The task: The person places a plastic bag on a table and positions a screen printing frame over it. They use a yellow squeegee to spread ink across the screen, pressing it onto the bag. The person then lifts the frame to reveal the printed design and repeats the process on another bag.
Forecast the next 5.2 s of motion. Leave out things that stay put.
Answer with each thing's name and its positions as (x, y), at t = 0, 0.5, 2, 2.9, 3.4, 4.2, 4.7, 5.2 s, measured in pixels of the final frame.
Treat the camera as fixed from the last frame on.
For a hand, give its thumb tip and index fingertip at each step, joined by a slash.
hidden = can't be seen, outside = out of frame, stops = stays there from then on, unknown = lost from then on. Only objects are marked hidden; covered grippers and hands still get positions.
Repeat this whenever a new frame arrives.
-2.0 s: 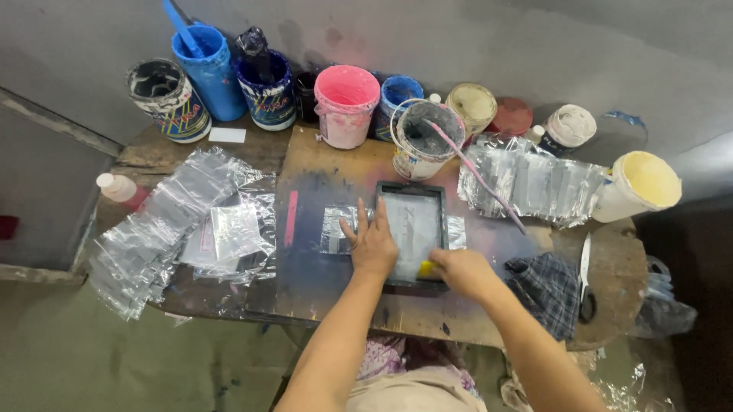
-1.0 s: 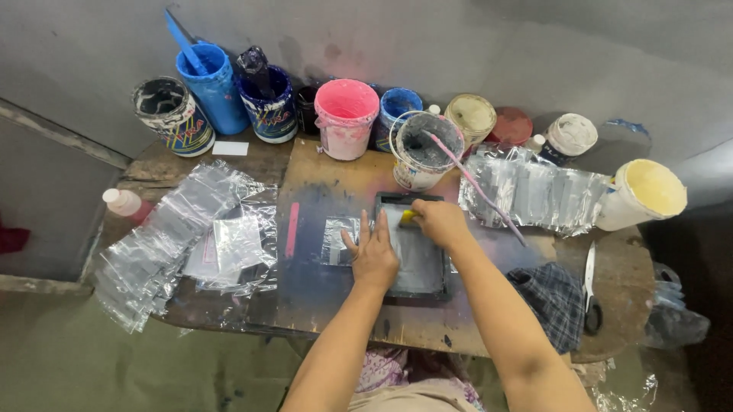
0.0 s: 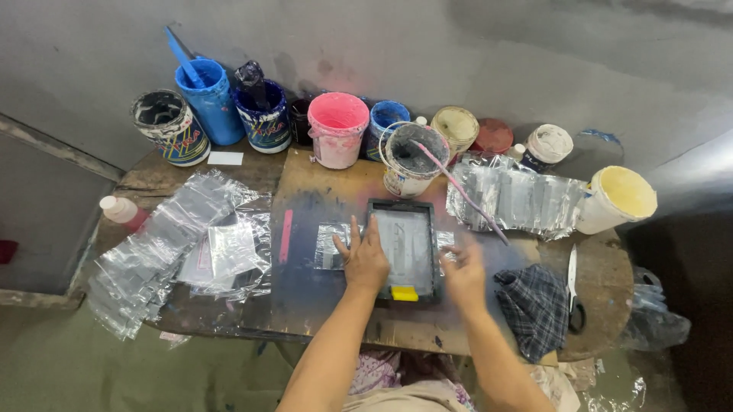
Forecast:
long pink stirring stick: (460, 190) (455, 174) (457, 182) (478, 256) (480, 257) (482, 261) stops
right hand: (436, 260)/(448, 247) (474, 180)/(484, 174) (506, 218)/(503, 216) (535, 279)/(528, 278) (537, 283)/(531, 282) (529, 284)/(524, 282) stops

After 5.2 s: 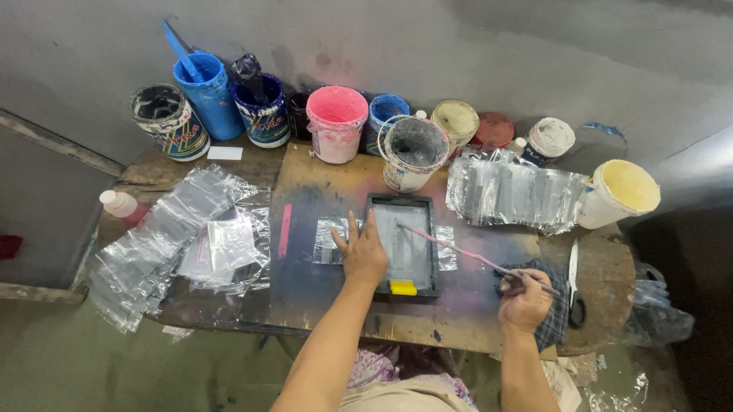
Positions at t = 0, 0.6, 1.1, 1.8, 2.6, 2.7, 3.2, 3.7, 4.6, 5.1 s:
long pink stirring stick: (478, 257) (491, 255) (481, 258) (505, 204) (451, 182) (451, 182) (451, 182) (451, 181) (441, 174) (441, 173)
right hand: (525, 276)/(521, 275) (542, 280)/(539, 279) (530, 276)/(529, 277) (561, 240)/(560, 240) (407, 300)/(405, 286) (407, 296)/(405, 286) (411, 273)/(417, 265) (476, 244)/(481, 236) (461, 190)/(462, 182) (404, 293)/(405, 286)

